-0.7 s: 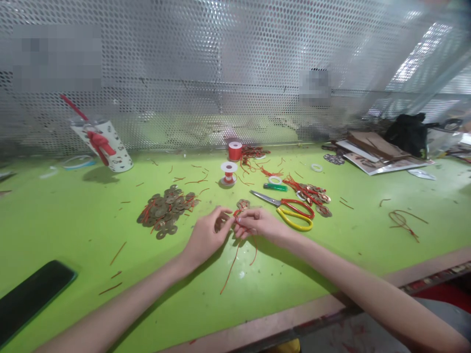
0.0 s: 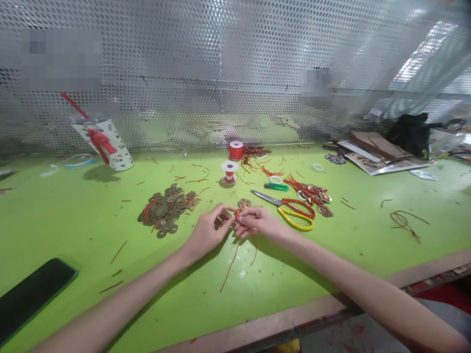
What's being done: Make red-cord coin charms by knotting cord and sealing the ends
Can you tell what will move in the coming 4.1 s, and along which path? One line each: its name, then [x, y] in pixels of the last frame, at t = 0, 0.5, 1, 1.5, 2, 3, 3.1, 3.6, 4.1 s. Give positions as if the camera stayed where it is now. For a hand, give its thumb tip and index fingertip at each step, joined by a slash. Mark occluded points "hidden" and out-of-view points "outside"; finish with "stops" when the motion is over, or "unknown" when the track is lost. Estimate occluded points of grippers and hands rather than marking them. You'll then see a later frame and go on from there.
left hand: [235, 219]/[237, 214] [236, 226]/[236, 225] [234, 226]/[235, 226] [234, 222]/[236, 222] stops
right hand: [234, 219]/[236, 224] [234, 220]/[234, 226] [233, 222]/[234, 228] [238, 215]/[238, 226] [238, 220]/[233, 216] [238, 220]/[236, 219] [239, 219]/[237, 219] [241, 211]/[241, 215] [240, 228]/[239, 218]

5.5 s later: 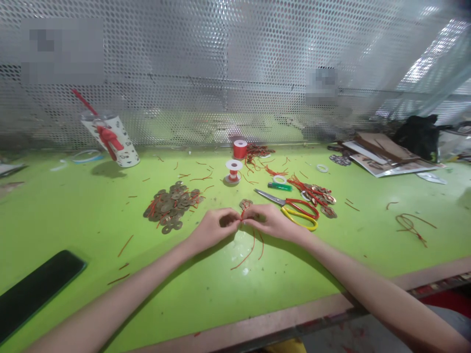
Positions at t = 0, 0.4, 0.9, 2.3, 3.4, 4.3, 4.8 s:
right hand: [243, 223]/[243, 224] [244, 221]/[244, 222] [243, 221]/[244, 223] [247, 212]/[247, 215] [246, 217]/[246, 222] [239, 209]/[240, 213] [241, 211]/[239, 214]

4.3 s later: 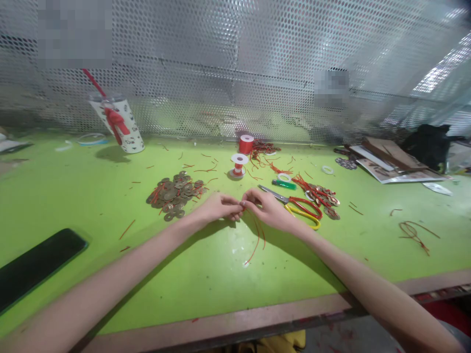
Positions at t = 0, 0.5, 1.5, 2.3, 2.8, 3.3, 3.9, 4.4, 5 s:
right hand: [242, 203]/[243, 206] [244, 205]/[242, 208] [243, 205]/[243, 206] [246, 202]/[242, 202] [246, 202]/[242, 203] [245, 202]/[242, 202] [244, 201]/[244, 201] [240, 201]/[243, 196] [245, 189]/[239, 194]

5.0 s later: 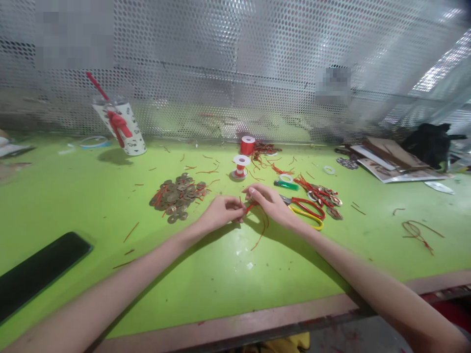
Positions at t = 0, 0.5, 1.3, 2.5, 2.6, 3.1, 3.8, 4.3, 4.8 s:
right hand: [248, 190]/[242, 195] [242, 206]/[244, 210] [253, 208]/[249, 208] [255, 212]/[252, 215] [256, 210]/[252, 214] [255, 209]/[253, 211] [252, 208]/[250, 210] [252, 213]/[249, 216] [253, 222]/[248, 222]

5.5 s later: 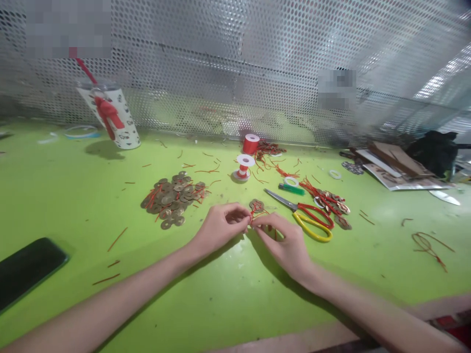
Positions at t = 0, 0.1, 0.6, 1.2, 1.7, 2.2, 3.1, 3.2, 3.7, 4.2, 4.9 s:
left hand: [251, 221]/[253, 220] [251, 220]/[253, 220] [252, 221]/[253, 220] [253, 221]/[254, 221] [252, 223]/[255, 222] [252, 223]/[255, 223] [250, 229]/[256, 227] [248, 228]/[255, 226] [249, 231]/[255, 224] [248, 232]/[256, 224] [250, 226]/[257, 224]
right hand: [258, 228]/[252, 229] [258, 226]/[252, 227] [259, 226]/[253, 226] [259, 223]/[255, 224] [260, 221]/[259, 222] [259, 223]/[257, 224] [259, 225]/[259, 222] [257, 226]/[258, 221] [256, 221]/[254, 216] [256, 219]/[252, 220] [257, 218]/[262, 215]

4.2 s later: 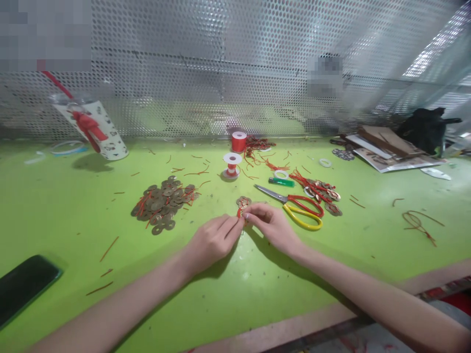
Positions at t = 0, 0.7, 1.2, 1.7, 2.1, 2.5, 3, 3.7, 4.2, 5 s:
right hand: [243, 215]/[242, 217] [245, 214]/[251, 212] [245, 216]/[249, 213] [246, 214]/[250, 212] [246, 214]/[249, 210] [244, 218]/[248, 209] [246, 219]/[247, 210] [248, 221]/[246, 216] [246, 221]/[243, 217] [247, 223]/[243, 224]

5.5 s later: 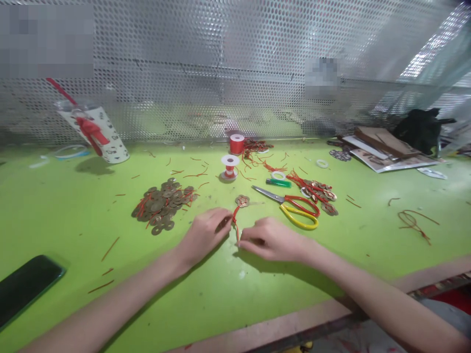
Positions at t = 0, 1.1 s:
right hand: [239, 244]/[250, 255] [240, 224]/[238, 227]

